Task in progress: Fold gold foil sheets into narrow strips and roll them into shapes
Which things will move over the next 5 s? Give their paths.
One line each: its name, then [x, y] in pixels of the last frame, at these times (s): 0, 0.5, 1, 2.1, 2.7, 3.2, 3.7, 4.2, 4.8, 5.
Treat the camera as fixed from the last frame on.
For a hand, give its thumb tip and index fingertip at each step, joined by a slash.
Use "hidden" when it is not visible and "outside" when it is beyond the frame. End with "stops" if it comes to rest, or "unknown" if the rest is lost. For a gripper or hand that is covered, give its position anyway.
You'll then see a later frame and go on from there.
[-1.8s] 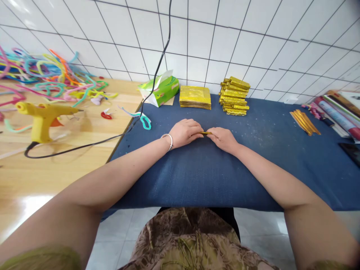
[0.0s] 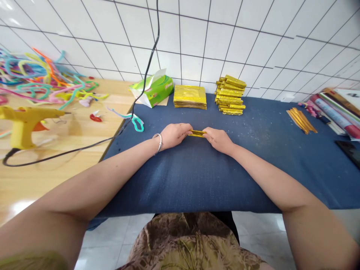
folded gold foil strip: [197, 133] [198, 133] [197, 129] [197, 133] [197, 128] stops
left hand: [191, 132]/[191, 134] [191, 132]/[190, 132] [188, 127]/[189, 128] [194, 133]/[194, 133] [188, 127]/[190, 127] [185, 126]/[184, 122] [184, 127]/[184, 128] stops
right hand: [204, 135]/[203, 136] [204, 135]/[203, 135] [207, 131]/[205, 133] [201, 135]/[198, 131] [208, 130]/[202, 127] [208, 129]/[205, 121] [208, 130]/[206, 130] [209, 127]/[210, 131] stops

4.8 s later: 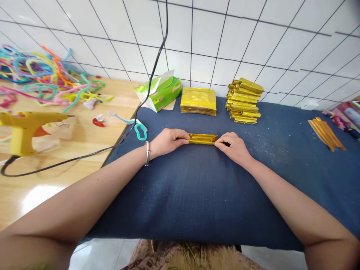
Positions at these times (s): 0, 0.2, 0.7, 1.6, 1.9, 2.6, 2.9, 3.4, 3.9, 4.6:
folded gold foil strip: [202, 139] [202, 139] [203, 139] [201, 139] [201, 140] [201, 145] [201, 146] [197, 144] [200, 142] [197, 144]
left hand: [188, 141]/[190, 141] [189, 139]/[190, 142] [189, 140]/[188, 141] [192, 152]/[196, 148] [192, 156]/[198, 148] [196, 147]/[203, 142] [196, 146]/[200, 146] [185, 146]/[191, 146] [185, 147]/[186, 149] [184, 152]/[185, 150]
right hand: [218, 143]/[217, 146] [218, 142]/[218, 146] [217, 142]/[220, 145] [205, 158]/[200, 147] [213, 156]/[209, 149] [212, 155]/[201, 150] [217, 147]/[206, 140] [214, 147]/[207, 140] [213, 147]/[208, 144] [212, 147]/[208, 147]

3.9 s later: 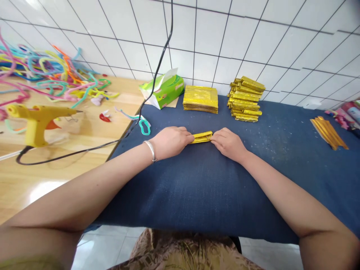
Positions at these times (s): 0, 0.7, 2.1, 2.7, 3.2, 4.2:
left hand: [187, 142]/[188, 144] [186, 146]/[187, 145] [187, 139]/[186, 138] [187, 140]/[197, 136] [188, 142]/[197, 137] [188, 143]/[197, 140]
right hand: [215, 142]/[209, 140] [214, 143]/[210, 142] [211, 138]/[210, 137] [210, 137]/[204, 135] [210, 137]/[203, 133] [208, 142]/[203, 138]

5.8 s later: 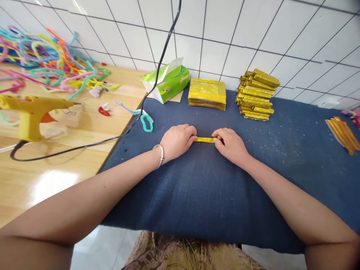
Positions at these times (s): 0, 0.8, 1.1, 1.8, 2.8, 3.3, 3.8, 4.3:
folded gold foil strip: [205, 140] [205, 143] [214, 142] [222, 133] [221, 127] [220, 131] [225, 136] [224, 138]
left hand: [196, 137]/[194, 137] [198, 144]/[198, 141] [209, 144]/[209, 141] [220, 134]/[218, 132] [207, 128]/[209, 128] [209, 130]/[211, 130] [220, 136]/[219, 135] [221, 138]/[219, 139]
right hand: [218, 139]/[214, 139] [216, 146]/[214, 144] [219, 146]/[219, 144] [228, 138]/[226, 137] [234, 137]/[232, 128] [233, 137]/[229, 137] [229, 139]/[227, 132] [227, 141]/[228, 142]

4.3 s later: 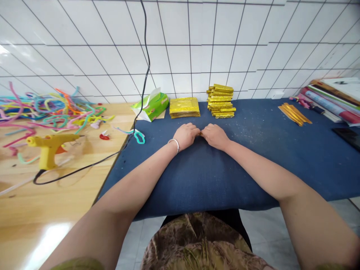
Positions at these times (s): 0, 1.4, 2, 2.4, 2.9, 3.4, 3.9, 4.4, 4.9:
left hand: [197, 134]/[197, 136] [190, 129]/[193, 128] [189, 128]/[188, 128] [187, 127]/[188, 127] [188, 129]/[185, 130] [187, 128]/[186, 129] [191, 131]/[190, 130] [197, 133]/[196, 134] [196, 133]/[197, 134]
right hand: [202, 135]/[204, 136] [205, 132]/[202, 130] [206, 130]/[206, 129] [207, 132]/[212, 131] [206, 133]/[212, 134] [206, 133]/[211, 134] [205, 135]/[210, 136] [202, 134]/[204, 133] [202, 134]/[203, 135]

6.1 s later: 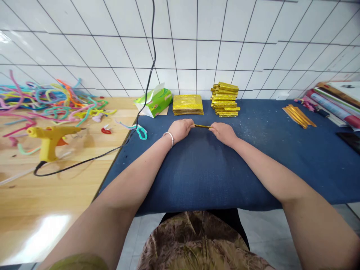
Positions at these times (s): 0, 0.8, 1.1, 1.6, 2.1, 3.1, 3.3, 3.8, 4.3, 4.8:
folded gold foil strip: [202, 127] [201, 127] [200, 127] [201, 127] [202, 128] [211, 125] [213, 125] [209, 131] [205, 126] [205, 124]
left hand: [193, 126]/[191, 126] [191, 126]/[189, 127] [191, 126]/[189, 127] [191, 127]/[189, 128] [192, 128]/[188, 131] [206, 133]/[198, 139] [211, 140]/[203, 144] [210, 134]/[203, 135] [205, 128]/[202, 129] [203, 126]/[203, 127]
right hand: [210, 129]/[212, 130] [211, 130]/[213, 130] [211, 130]/[213, 130] [211, 129]/[214, 131] [212, 128]/[218, 133] [215, 119]/[215, 129] [211, 123]/[213, 131] [209, 125]/[210, 133] [208, 128]/[209, 120] [209, 132]/[208, 119]

